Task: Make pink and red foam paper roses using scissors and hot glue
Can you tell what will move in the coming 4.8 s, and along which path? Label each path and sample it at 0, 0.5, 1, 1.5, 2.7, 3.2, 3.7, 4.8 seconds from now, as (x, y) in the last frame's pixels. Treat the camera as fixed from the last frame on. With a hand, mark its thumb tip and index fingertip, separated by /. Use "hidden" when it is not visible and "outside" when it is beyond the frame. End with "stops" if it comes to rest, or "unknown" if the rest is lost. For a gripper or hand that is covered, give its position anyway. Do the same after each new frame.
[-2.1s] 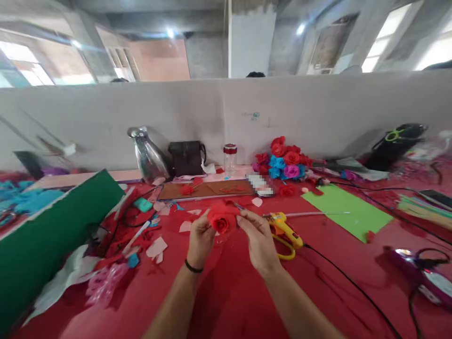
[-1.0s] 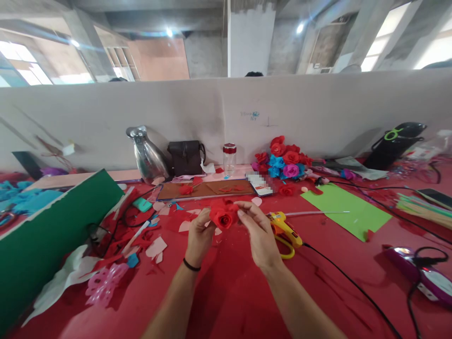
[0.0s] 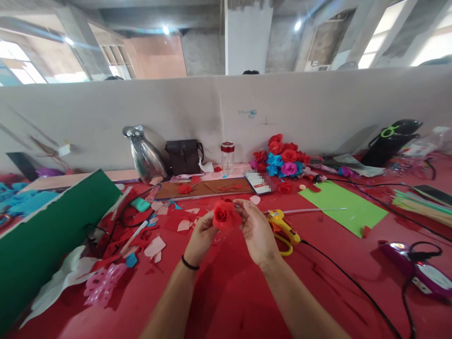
red foam rose: (224, 216) (223, 215) (207, 201) (197, 196) hidden (158, 195) (174, 196) (207, 205)
red foam petal: hidden hidden hidden hidden hidden (198, 218) (196, 205) (208, 220)
left hand: (228, 225)/(230, 218) (227, 222)/(226, 220) (211, 212)/(208, 211) (201, 208)/(198, 208) unknown
right hand: (244, 203)/(238, 203) (249, 204)/(248, 202) (231, 218)/(227, 222) (207, 254)/(201, 256) (194, 291)/(195, 295) (209, 218)/(206, 220) (203, 205)/(201, 207) (258, 222)/(255, 223)

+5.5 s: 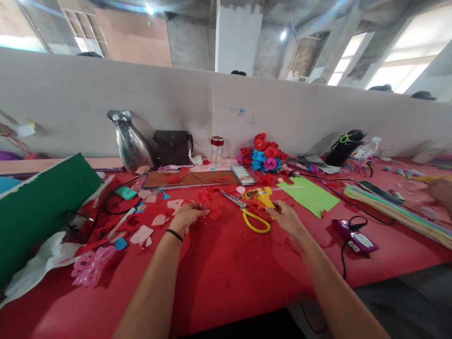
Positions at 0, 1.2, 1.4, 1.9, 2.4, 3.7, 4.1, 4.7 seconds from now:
red foam rose: (207, 196) (210, 200) (210, 200) (212, 202) (213, 202) (209, 193) (219, 203) (209, 187)
yellow hot glue gun: (263, 196) (238, 216) (238, 216) (239, 212) (241, 210) (246, 202) (255, 199) (255, 199)
red foam petal: (205, 209) (209, 218) (211, 219) (212, 216) (214, 216) (207, 206) (216, 198) (230, 186)
left hand: (213, 212)/(206, 213) (214, 220)/(209, 218) (211, 222)/(209, 218) (207, 224)/(209, 220) (208, 225)/(209, 221) (216, 208)/(211, 209) (223, 216)/(219, 207) (212, 198)/(208, 200)
right hand: (266, 208)/(268, 209) (236, 224)/(238, 223) (236, 224)/(238, 224) (237, 221)/(239, 220) (238, 217)/(243, 221) (237, 202)/(237, 198) unknown

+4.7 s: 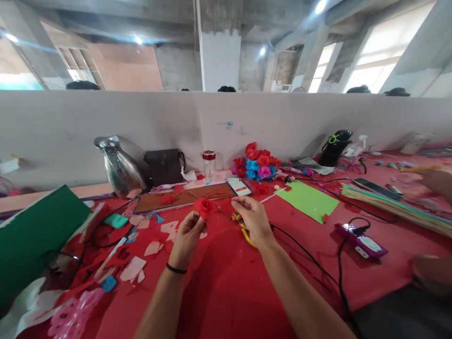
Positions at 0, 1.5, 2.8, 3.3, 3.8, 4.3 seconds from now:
red foam rose: (203, 207) (202, 216) (212, 217) (212, 215) (210, 209) (211, 207)
red foam petal: (225, 204) (217, 212) hidden hidden hidden hidden
left hand: (207, 219)/(203, 222) (208, 222)/(208, 224) (211, 227)/(212, 232) (217, 224)/(215, 224) (216, 222)/(214, 223) (216, 221)/(215, 221)
right hand: (232, 203)/(232, 201) (223, 211)/(225, 214) (213, 222)/(221, 214) (215, 221)/(219, 216) (216, 218)/(220, 217) (221, 217)/(220, 217)

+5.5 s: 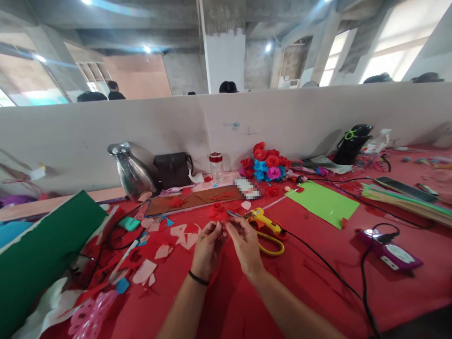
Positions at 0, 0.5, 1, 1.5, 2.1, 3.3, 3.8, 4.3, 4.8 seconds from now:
red foam rose: (218, 213) (222, 212) (225, 218) (227, 220) (221, 216) (213, 215) (208, 211) (212, 214) (214, 215)
left hand: (224, 226)/(220, 227) (224, 227)/(221, 229) (222, 229)/(219, 227) (230, 232)/(226, 231) (226, 231)/(224, 230) (221, 228)/(219, 227) (215, 225)/(212, 224) (217, 228)/(217, 224) (220, 228)/(219, 229)
right hand: (229, 224)/(227, 223) (225, 226)/(223, 224) (225, 226)/(221, 218) (229, 230)/(225, 221) (226, 226)/(224, 229) (235, 219)/(231, 228) (201, 273)/(205, 282) (204, 273)/(207, 284) (228, 233)/(223, 228)

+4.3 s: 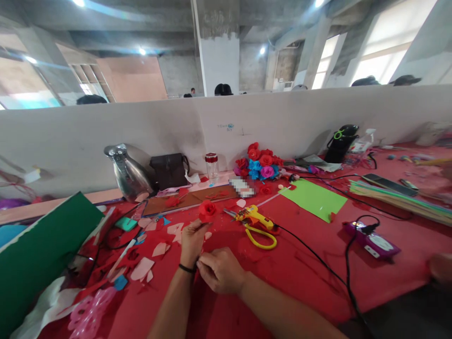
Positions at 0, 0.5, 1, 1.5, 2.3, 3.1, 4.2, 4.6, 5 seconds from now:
red foam rose: (207, 211) (209, 212) (211, 215) (210, 215) (209, 214) (203, 210) (192, 205) (189, 205) (187, 203)
left hand: (212, 224)/(212, 221) (215, 224)/(214, 225) (212, 226)/(213, 227) (206, 228)/(210, 226) (204, 227)/(209, 222) (200, 224)/(204, 226) (195, 219)/(194, 220) stops
right hand: (200, 266)/(203, 277) (221, 228)/(217, 223) (220, 226)/(221, 230) (221, 231)/(220, 234) (216, 233)/(214, 234) (202, 247)/(203, 260) (189, 273)/(193, 284) (187, 283)/(191, 295) (239, 213)/(234, 221)

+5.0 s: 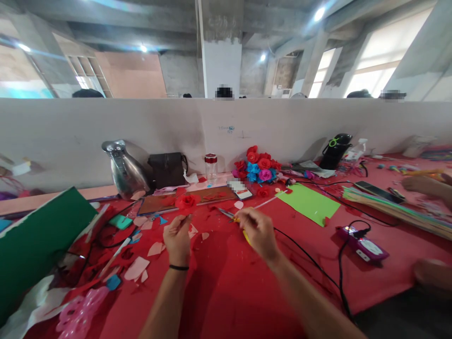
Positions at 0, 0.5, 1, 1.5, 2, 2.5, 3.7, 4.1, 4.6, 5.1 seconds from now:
red foam rose: (186, 202) (185, 202) (185, 204) (187, 202) (184, 216) (191, 215) (203, 217) stops
yellow hot glue gun: (240, 218) (240, 218) (240, 218) (240, 218) (240, 218) (240, 218) (243, 222) (234, 230) (236, 229) (238, 226)
red foam petal: hidden hidden hidden (222, 191) (206, 213) (211, 215) (212, 233) (214, 234) stops
left hand: (192, 217)/(191, 221) (192, 216)/(190, 216) (193, 214)/(190, 220) (193, 215)/(192, 219) (210, 219)/(206, 221) (214, 224)/(210, 223) (216, 239)/(212, 238) stops
right hand: (239, 214)/(234, 221) (222, 196)/(221, 193) (226, 192)/(227, 188) (223, 191)/(221, 194) (216, 218)/(213, 214) (220, 224)/(216, 218) (250, 231)/(246, 220) (239, 238)/(235, 228) (239, 238)/(237, 226) (241, 235)/(239, 225)

